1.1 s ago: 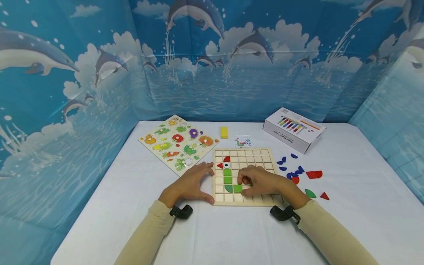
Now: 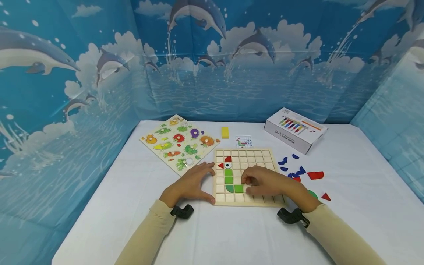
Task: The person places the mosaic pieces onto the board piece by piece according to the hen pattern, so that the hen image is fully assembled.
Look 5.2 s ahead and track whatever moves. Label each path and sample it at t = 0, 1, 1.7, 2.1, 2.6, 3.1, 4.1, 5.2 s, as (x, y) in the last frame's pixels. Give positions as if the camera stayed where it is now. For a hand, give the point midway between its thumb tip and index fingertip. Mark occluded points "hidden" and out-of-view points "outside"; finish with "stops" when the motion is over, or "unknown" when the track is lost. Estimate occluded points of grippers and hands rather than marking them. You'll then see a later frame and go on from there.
green quarter-circle mosaic piece: (312, 194) (311, 194) (305, 185) (305, 186) (303, 185) (302, 184) (299, 182) (254, 183)
right hand: (251, 188) (316, 196) (311, 187) (311, 188) (307, 187) (305, 187) (303, 185) (258, 186)

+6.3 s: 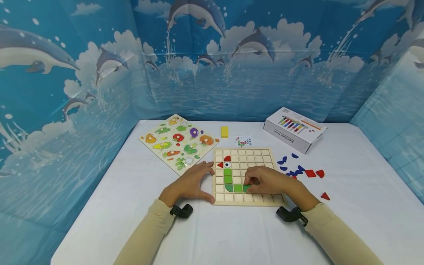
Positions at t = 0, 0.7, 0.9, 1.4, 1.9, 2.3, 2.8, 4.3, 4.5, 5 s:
red triangle mosaic piece: (325, 197) (325, 197) (325, 197) (325, 197) (325, 197) (325, 197) (325, 197) (305, 184) (293, 181) (256, 184)
right hand: (253, 190) (253, 187) (254, 187) (255, 188) (260, 183) (288, 181) (327, 196) (312, 187) (301, 184) (264, 186)

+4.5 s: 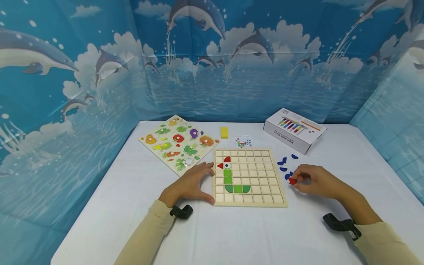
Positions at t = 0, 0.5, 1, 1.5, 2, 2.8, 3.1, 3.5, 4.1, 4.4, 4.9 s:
red triangle mosaic piece: (293, 182) (256, 185) (240, 197) stops
right hand: (301, 185) (264, 187) (247, 199) (246, 200) (247, 200) (246, 199) (246, 197) (261, 182) (316, 169) (323, 173) (322, 171)

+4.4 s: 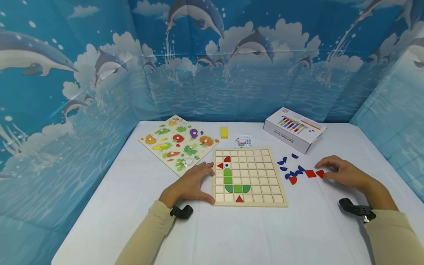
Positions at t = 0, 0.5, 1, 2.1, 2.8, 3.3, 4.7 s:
red quarter-circle mosaic piece: (321, 174) (319, 170) (318, 170) (316, 169) (314, 162) (296, 156) (239, 180)
right hand: (323, 173) (322, 170) (322, 171) (325, 171) (321, 165) (304, 159) (247, 181)

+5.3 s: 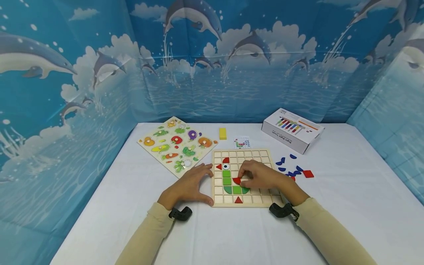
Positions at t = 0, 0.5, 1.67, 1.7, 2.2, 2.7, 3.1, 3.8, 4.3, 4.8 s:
right hand: (246, 182) (246, 182) (245, 181) (245, 181) (245, 182) (245, 181) (247, 180) (294, 172) (317, 174) (316, 175)

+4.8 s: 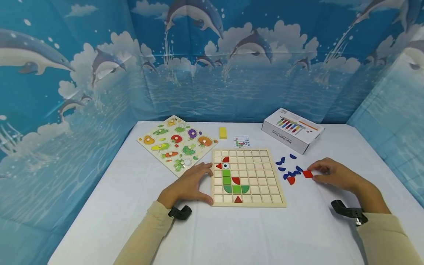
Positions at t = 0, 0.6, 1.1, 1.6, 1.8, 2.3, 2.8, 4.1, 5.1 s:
red square mosaic piece: (307, 174) (307, 173) (307, 172) (307, 173) (307, 173) (307, 173) (307, 172) (307, 173) (299, 170)
right hand: (316, 175) (315, 175) (315, 174) (315, 174) (316, 174) (316, 174) (316, 174) (316, 174) (308, 172)

